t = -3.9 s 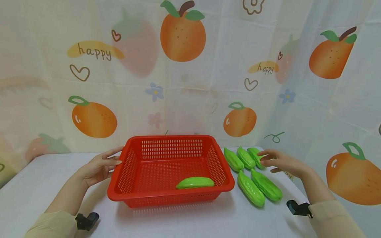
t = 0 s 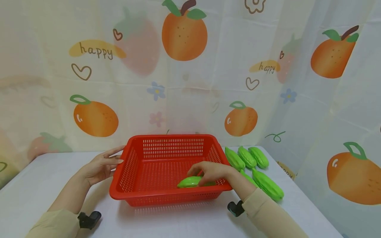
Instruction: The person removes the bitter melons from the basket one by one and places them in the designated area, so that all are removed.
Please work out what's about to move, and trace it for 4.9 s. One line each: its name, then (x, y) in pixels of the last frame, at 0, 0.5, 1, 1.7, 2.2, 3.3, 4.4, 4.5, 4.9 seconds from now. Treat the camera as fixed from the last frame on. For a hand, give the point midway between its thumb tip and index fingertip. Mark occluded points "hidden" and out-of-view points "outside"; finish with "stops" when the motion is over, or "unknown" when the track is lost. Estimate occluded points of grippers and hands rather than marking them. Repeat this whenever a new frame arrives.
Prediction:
green bitter melon: (196, 182) (197, 181) (195, 179) (192, 170) (194, 161) (213, 148) (239, 148) (241, 148) (251, 151)
right hand: (189, 181) (189, 181) (187, 177) (185, 165) (188, 155) (209, 141) (236, 140) (238, 141) (247, 143)

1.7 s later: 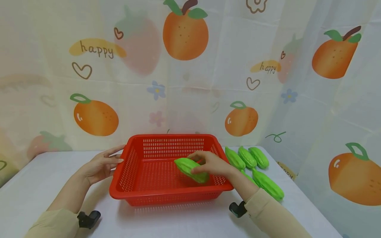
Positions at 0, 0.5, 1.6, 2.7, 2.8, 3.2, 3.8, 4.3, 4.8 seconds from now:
green bitter melon: (192, 170) (194, 161) (213, 148) (240, 148) (242, 148) (252, 151) (264, 158) (271, 166) (276, 174)
right hand: (185, 165) (188, 155) (209, 141) (237, 140) (239, 141) (247, 143) (258, 150) (265, 159) (270, 166)

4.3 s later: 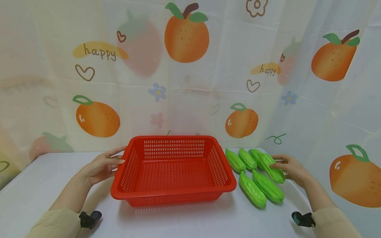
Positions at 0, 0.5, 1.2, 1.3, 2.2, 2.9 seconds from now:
green bitter melon: (271, 168) (276, 175) (280, 184) stops
right hand: (266, 160) (270, 167) (274, 175) stops

